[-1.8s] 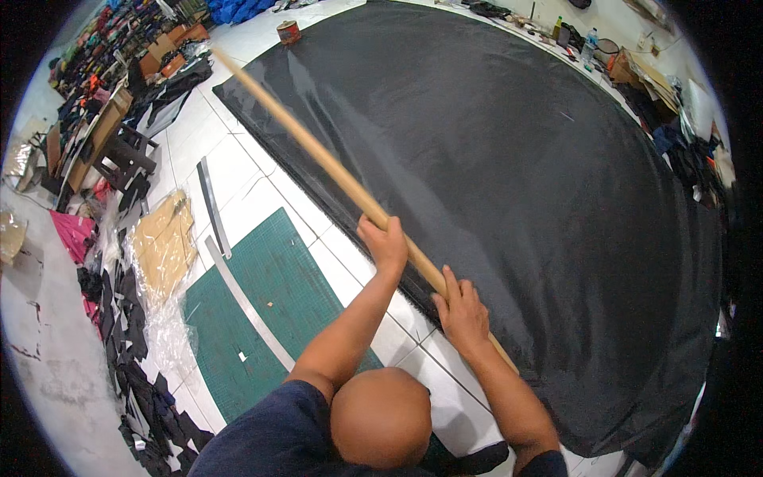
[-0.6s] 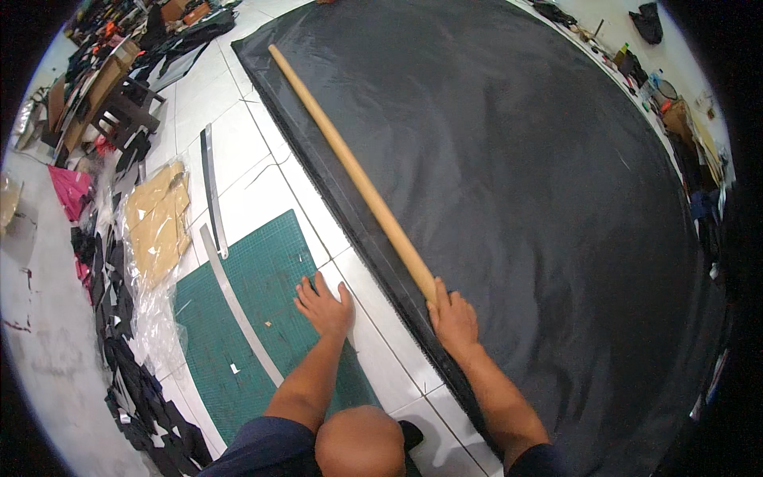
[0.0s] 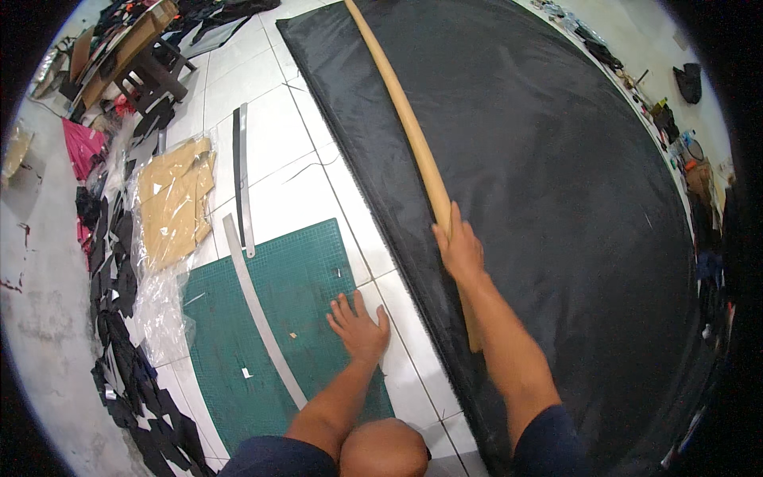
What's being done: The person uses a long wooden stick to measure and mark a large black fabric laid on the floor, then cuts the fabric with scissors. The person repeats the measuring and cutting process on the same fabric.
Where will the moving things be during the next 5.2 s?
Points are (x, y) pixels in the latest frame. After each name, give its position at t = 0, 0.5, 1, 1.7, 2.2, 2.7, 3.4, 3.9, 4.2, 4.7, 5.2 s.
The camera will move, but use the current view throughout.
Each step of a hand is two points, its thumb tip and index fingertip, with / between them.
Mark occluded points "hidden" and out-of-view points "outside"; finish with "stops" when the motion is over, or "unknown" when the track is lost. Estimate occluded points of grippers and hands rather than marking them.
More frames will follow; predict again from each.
long wooden stick: (426, 163) (380, 148) (563, 305) (469, 357) (535, 314) (609, 343) (629, 410) (478, 305) (513, 307) (445, 321) (566, 323)
left hand: (379, 310)/(354, 293) (380, 311)/(355, 295) (367, 298)/(343, 282) (420, 291)/(401, 271) (472, 325)/(462, 288) (476, 364)/(474, 328) (450, 331)/(436, 301) (439, 325)/(426, 296) (435, 328)/(424, 301) (420, 315)/(415, 296) (468, 333)/(462, 295)
right hand: (437, 229)/(456, 205) (391, 182)/(407, 164) (558, 389)/(577, 373) (487, 449)/(503, 434) (524, 404)/(542, 390) (556, 427)/(572, 422) (580, 452)/(590, 450) (490, 383)/(505, 364) (503, 401)/(519, 384) (465, 409)/(478, 389) (529, 410)/(546, 398)

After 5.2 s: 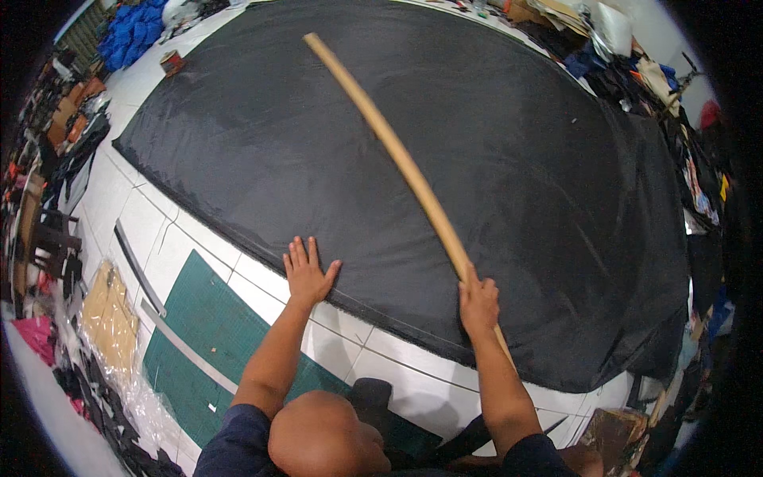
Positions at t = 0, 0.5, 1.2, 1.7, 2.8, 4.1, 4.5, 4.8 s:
long wooden stick: (424, 193) (583, 229) (337, 103) (236, 146) (344, 28) (293, 88) (370, 63) (442, 60)
left hand: (338, 262)/(310, 237) (331, 214)/(306, 197) (348, 169)/(321, 158) (349, 190)/(324, 178) (330, 107)/(308, 103) (326, 113)/(305, 107) (323, 109)/(301, 103) (318, 155)/(308, 137)
right hand: (464, 288)/(471, 267) (565, 318)/(579, 308) (408, 184)/(409, 163) (254, 163)/(250, 151) (379, 43)/(378, 36) (347, 102)/(341, 93) (414, 104)/(417, 94) (467, 107)/(471, 96)

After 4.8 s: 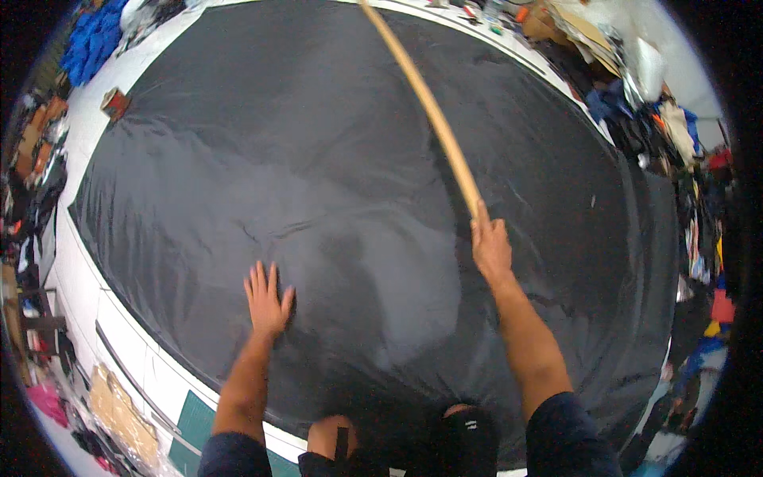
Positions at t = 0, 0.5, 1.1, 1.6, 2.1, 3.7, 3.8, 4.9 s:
long wooden stick: (447, 140) (479, 239) (590, 352) (435, 337) (358, 447) (291, 456) (289, 458) (270, 453)
left hand: (289, 290)/(272, 265) (281, 449)/(257, 429) (232, 474)/(225, 468) (262, 475)/(251, 460) (263, 417)/(240, 407) (266, 432)/(250, 429) (255, 433)/(245, 430) (239, 397)/(234, 386)
right hand: (474, 224)/(481, 203) (480, 353)/(493, 334) (551, 398)/(564, 386) (469, 374)/(478, 356) (424, 454)/(420, 442) (413, 467)/(414, 456) (426, 460)/(432, 447) outside

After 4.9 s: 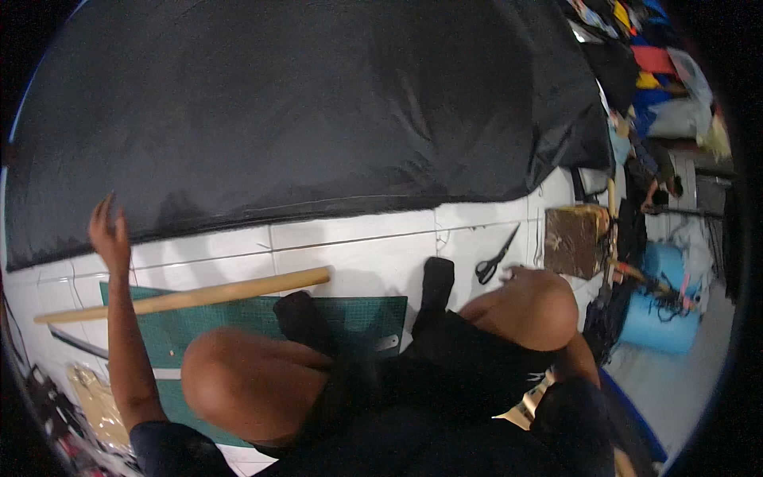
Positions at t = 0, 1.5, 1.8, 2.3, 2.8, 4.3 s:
black scissors: (496, 259) (496, 259) (496, 259) (492, 256) (491, 257) (437, 238)
left hand: (119, 214)/(111, 199) (417, 237)/(403, 214) (422, 233)/(425, 204) (402, 180)/(395, 159) (348, 169)/(342, 152) (416, 232)/(426, 205)
right hand: (491, 275)/(494, 267) (459, 213)/(460, 208) (476, 242)/(483, 243) (473, 271)/(481, 275) (474, 278)/(478, 278) (431, 253)/(429, 265)

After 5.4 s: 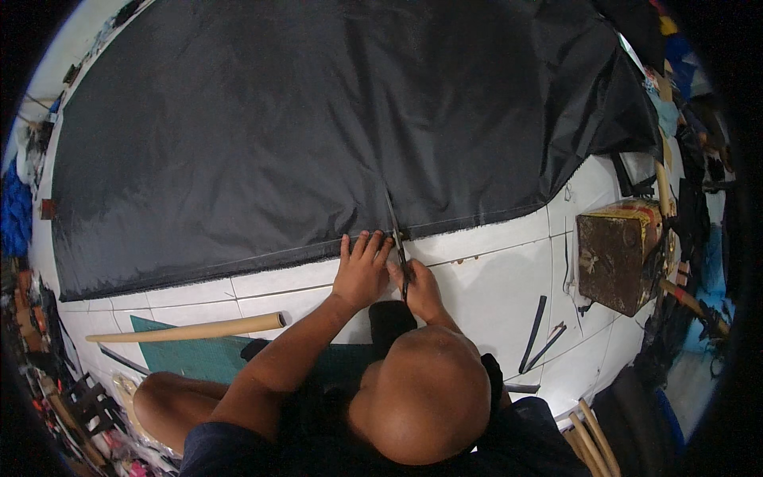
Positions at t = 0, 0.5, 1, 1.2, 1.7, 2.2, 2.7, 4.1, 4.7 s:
black scissors: (398, 242) (396, 215) (394, 174) (389, 166) (360, 76) (350, 5) outside outside outside
left hand: (386, 272)/(388, 239) (384, 275)/(385, 241) (394, 276)/(390, 236) (401, 278)/(394, 239) (407, 284)/(402, 249) (404, 294)/(404, 251) (367, 100)/(340, 72) outside outside
right hand: (389, 263)/(401, 277) (380, 234)/(393, 251) (372, 191)/(388, 214) (373, 192)/(389, 216) (356, 121)/(369, 147) (336, 32)/(346, 59) (341, 44)/(354, 64) outside outside

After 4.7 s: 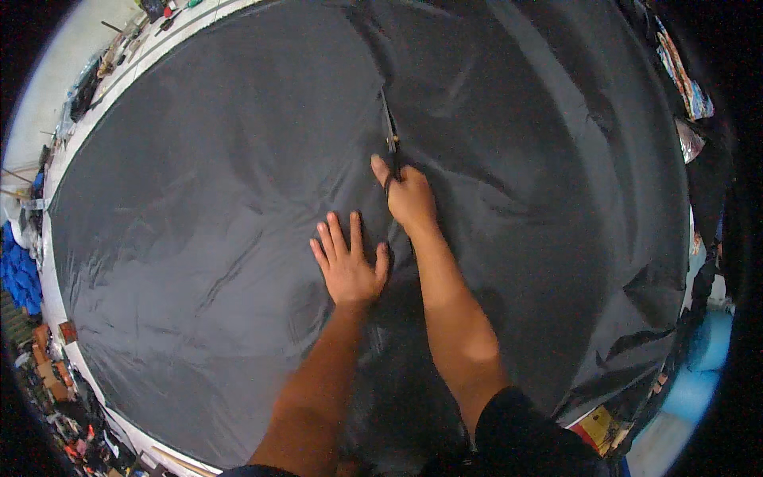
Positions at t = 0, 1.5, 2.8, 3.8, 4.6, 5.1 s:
black scissors: (392, 141) (506, 361) outside outside hidden hidden
large black fabric: (381, 215) (381, 215) (381, 215) (602, 354) hidden hidden
left hand: (382, 246)/(353, 214) (398, 245)/(361, 210) outside/(273, 475) outside unknown
right hand: (375, 160)/(394, 176) (495, 371)/(520, 366) (468, 458)/(471, 455) (610, 449)/(604, 445) unknown

